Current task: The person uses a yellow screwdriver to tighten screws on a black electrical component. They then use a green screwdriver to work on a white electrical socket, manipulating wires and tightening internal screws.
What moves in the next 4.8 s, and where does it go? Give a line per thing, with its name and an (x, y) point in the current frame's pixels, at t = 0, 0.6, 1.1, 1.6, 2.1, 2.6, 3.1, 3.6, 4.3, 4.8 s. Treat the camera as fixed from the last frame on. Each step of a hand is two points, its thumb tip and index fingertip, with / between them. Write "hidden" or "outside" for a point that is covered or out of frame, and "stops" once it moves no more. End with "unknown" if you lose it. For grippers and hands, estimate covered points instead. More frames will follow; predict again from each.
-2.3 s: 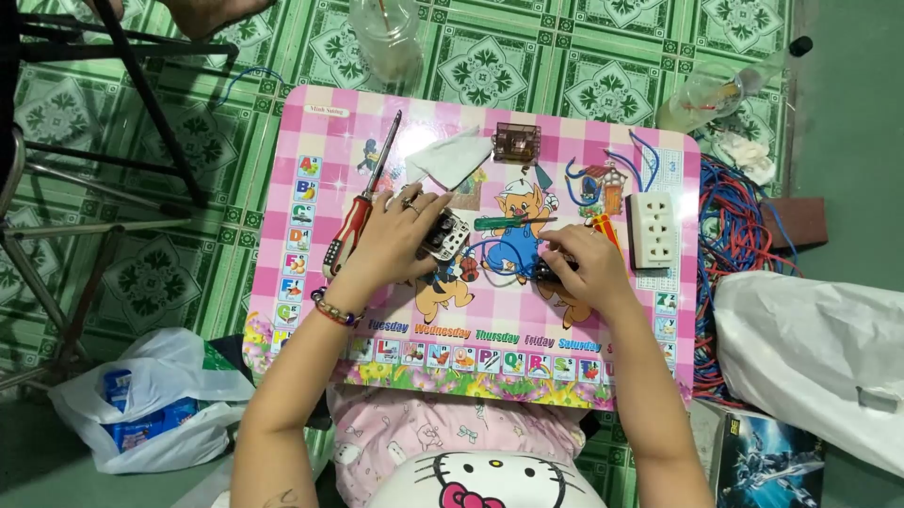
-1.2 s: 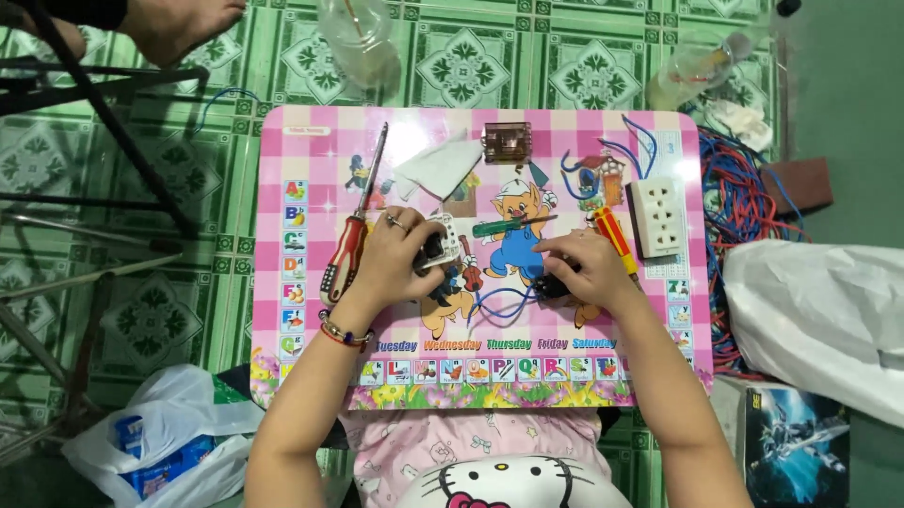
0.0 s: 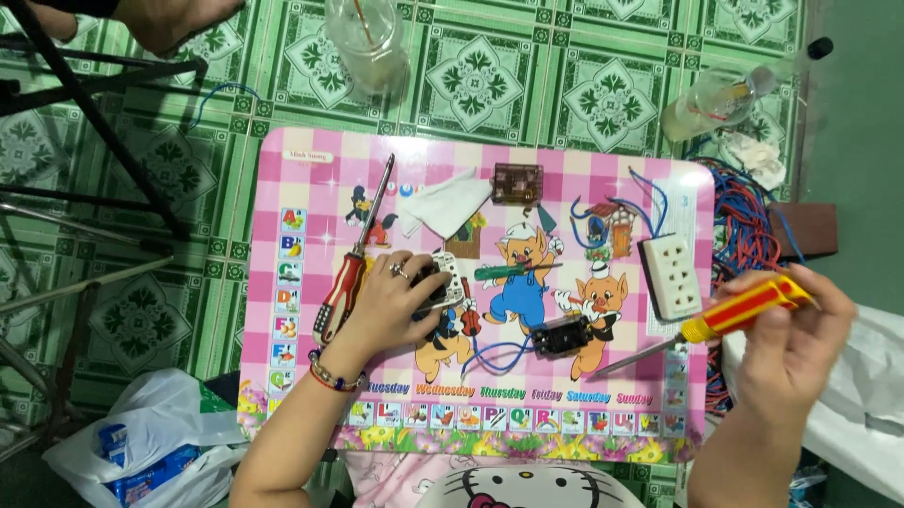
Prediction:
white socket with open back: (438, 282) (434, 286) (414, 293) stops
yellow and red screwdriver: (720, 319) (690, 358) (630, 409) (631, 435) (588, 434) (564, 462) (551, 488) outside outside (511, 503)
pair of blue wires: (494, 354) (494, 354) (479, 373) (498, 359) (459, 364) (450, 401) (439, 398) (440, 389) (427, 399) (429, 408)
left hand: (441, 306)/(445, 275) (435, 310)/(441, 279) (481, 395)/(482, 374) (521, 383)/(507, 353) (472, 359)/(470, 347) (467, 367)/(479, 372) (462, 359)/(472, 376) (467, 357)/(481, 360) stops
right hand: (780, 311)/(792, 275) (765, 380)/(797, 348) (693, 437)/(723, 421) (607, 437)/(686, 448) (571, 398)/(616, 395) (543, 420)/(582, 407) (537, 431)/(576, 429) (548, 472)/(536, 457) (558, 469)/(534, 453) (529, 454)/(535, 447)

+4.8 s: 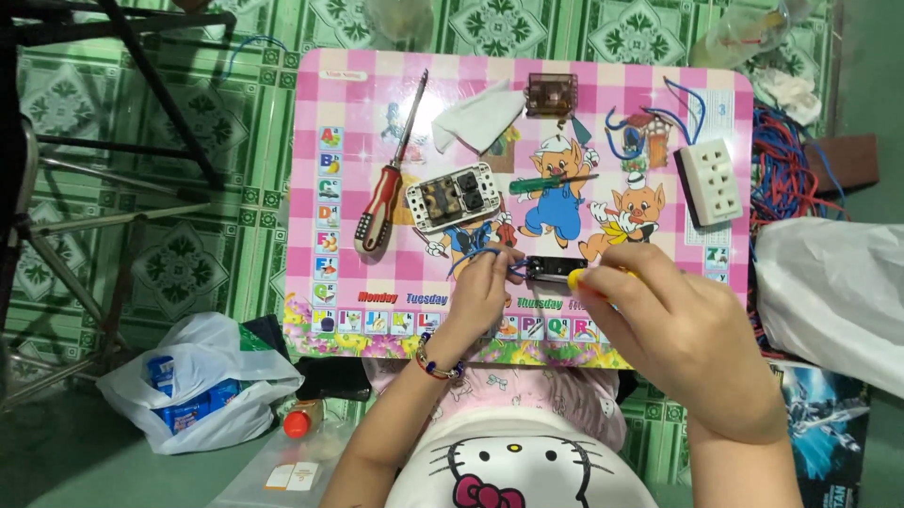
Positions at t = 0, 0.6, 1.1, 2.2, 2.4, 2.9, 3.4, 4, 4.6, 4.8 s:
yellow and red screwdriver: (582, 281) (592, 285) (633, 279) (688, 220) (692, 220) (700, 222) (676, 227) (610, 278) (584, 285) (572, 300)
pair of blue wires: (483, 255) (482, 274) (445, 260) stops
left hand: (503, 257)/(519, 264) (489, 290)/(486, 256) (477, 359)/(487, 330) (579, 177)/(594, 170) (576, 176)/(586, 173) (568, 222)/(569, 211) (540, 237)/(530, 244) (536, 191)/(541, 177) (519, 228)/(515, 217) (522, 234)/(528, 228)
right hand: (585, 288)/(593, 274) (592, 285)/(610, 282) (644, 273)/(675, 270) (709, 207)/(718, 208) (715, 206)/(724, 211) (719, 220)/(735, 218) (713, 229)/(729, 224) (643, 291)/(664, 276) (597, 311)/(611, 285) (580, 325)/(576, 290)

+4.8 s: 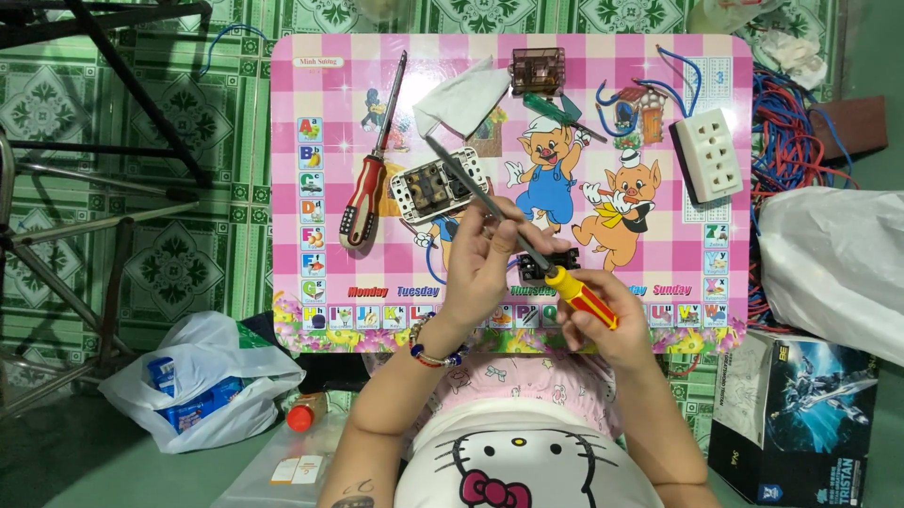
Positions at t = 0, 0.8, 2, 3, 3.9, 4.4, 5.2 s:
yellow and red screwdriver: (569, 288) (535, 305) (723, 298) (583, 232) (581, 238) (568, 251) (576, 252)
left hand: (511, 225)/(517, 217) (459, 197)/(471, 236) (531, 300)/(522, 267) (531, 277)/(525, 252) stops
right hand: (578, 313)/(573, 277) (531, 327)/(541, 300) (772, 302)/(761, 287) (569, 240)/(595, 183) (567, 250)/(647, 241) (629, 257)/(589, 238) (581, 258)/(633, 251)

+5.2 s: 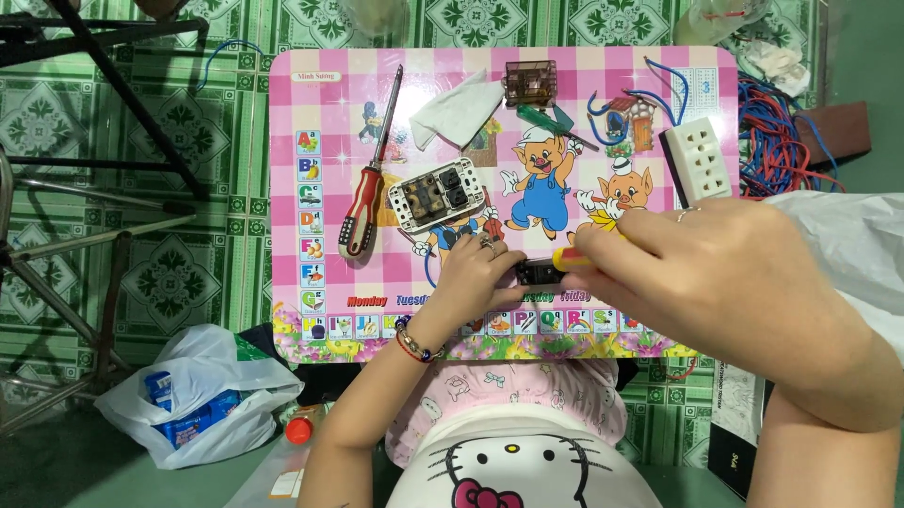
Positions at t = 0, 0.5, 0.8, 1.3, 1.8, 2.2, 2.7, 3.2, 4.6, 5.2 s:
white socket with open back: (436, 195) (436, 195) (436, 195) (436, 195) (436, 195) (436, 195) (436, 195) (436, 195) (454, 206) (458, 207)
black electrical component: (541, 272) (546, 271) (541, 272) (546, 272) (546, 272) (546, 272) (633, 215) (656, 207) stops
yellow and red screwdriver: (568, 260) (572, 259) (564, 260) (667, 220) (645, 253) (620, 250) stops
pair of blue wires: (429, 262) (429, 262) (429, 262) (492, 271) (481, 262) (481, 266) (509, 272) (522, 279) (522, 279) (509, 287)
short blue wire: (593, 121) (593, 121) (593, 121) (593, 121) (593, 121) (593, 121) (593, 121) (593, 121) (585, 153) (585, 159)
left hand: (529, 288)/(519, 260) (530, 287)/(519, 259) (529, 287)/(520, 259) (495, 267)/(493, 268) (469, 263)/(480, 254) (477, 313)/(475, 255) (528, 340)/(503, 276) (512, 289)/(478, 229) (465, 236)/(441, 166) (464, 236)/(443, 167)
right hand: (572, 266)/(622, 258) (576, 296)/(616, 253) (566, 274)/(578, 248) (716, 210)/(750, 227) (664, 264)/(690, 259) (614, 268)/(628, 248) (634, 235)/(647, 214) (640, 202)/(651, 185) (594, 170)/(596, 166) (511, 308)/(526, 285)

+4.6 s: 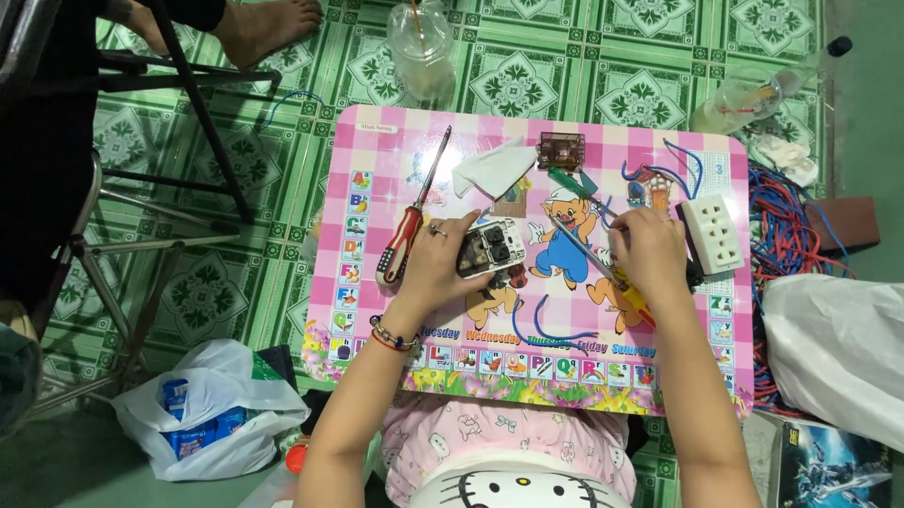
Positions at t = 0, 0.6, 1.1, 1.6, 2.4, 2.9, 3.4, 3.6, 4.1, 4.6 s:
white socket with open back: (487, 247) (490, 249) (496, 258) (509, 273) (515, 283) (515, 283) (522, 294) stops
pair of blue wires: (548, 327) (531, 326) (560, 320) (706, 276) (662, 276) (623, 261) stops
short blue wire: (606, 214) (607, 219) (607, 219) (607, 219) (607, 219) (607, 219) (614, 210) (610, 214) (562, 274) (571, 273)
left hand: (492, 276)/(479, 212) (490, 277)/(479, 213) (494, 288)/(489, 223) (507, 298)/(509, 237) (512, 311)/(518, 253) (510, 311)/(519, 255) (527, 335)/(530, 254) (494, 282)/(475, 208) (485, 280)/(499, 231) (478, 251)/(491, 226)
right hand: (614, 231)/(616, 227) (527, 351)/(543, 330) (563, 342)/(572, 339) (715, 282)/(717, 288) (662, 282)/(662, 282) (655, 244)/(660, 232) (608, 228)/(614, 228) (615, 232)/(616, 229) (572, 285)/(565, 279) (582, 285)/(571, 278)

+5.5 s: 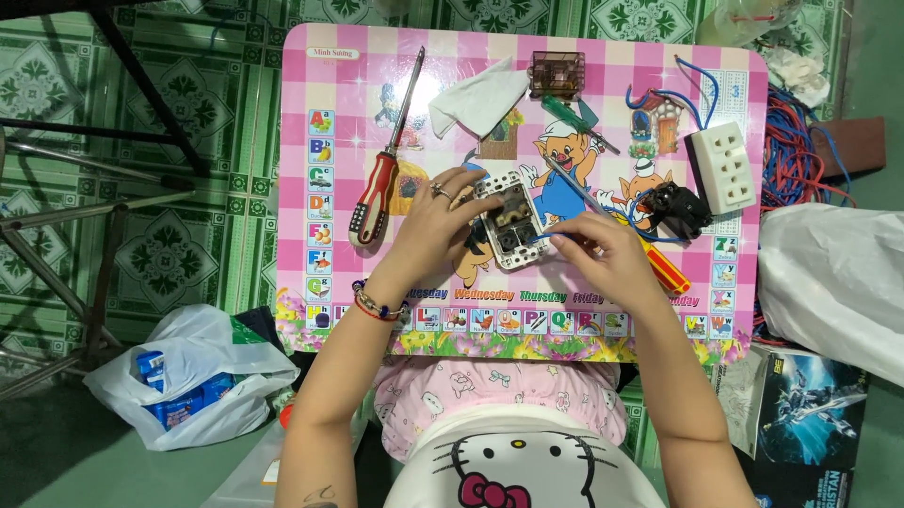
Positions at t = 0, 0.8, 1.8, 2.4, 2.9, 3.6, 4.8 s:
white socket with open back: (511, 220) (509, 220) (509, 220) (510, 220) (520, 245) stops
small green screwdriver: (571, 120) (571, 120) (571, 120) (571, 120) (571, 120) (571, 120) (559, 139)
short blue wire: (544, 236) (512, 237) (505, 236) (502, 230) (512, 238) (518, 228) (514, 230)
left hand: (461, 223)/(500, 199) (476, 244)/(502, 218) (476, 248)/(499, 220) (504, 273)/(504, 217) (513, 288)/(507, 230) (507, 275)/(518, 204) (504, 278)/(527, 210)
right hand: (555, 234)/(548, 230) (522, 235)/(520, 231) (504, 234)/(514, 235) (520, 234)/(516, 233) (519, 226)/(510, 230) (535, 216)/(516, 215) (580, 113)/(577, 104)

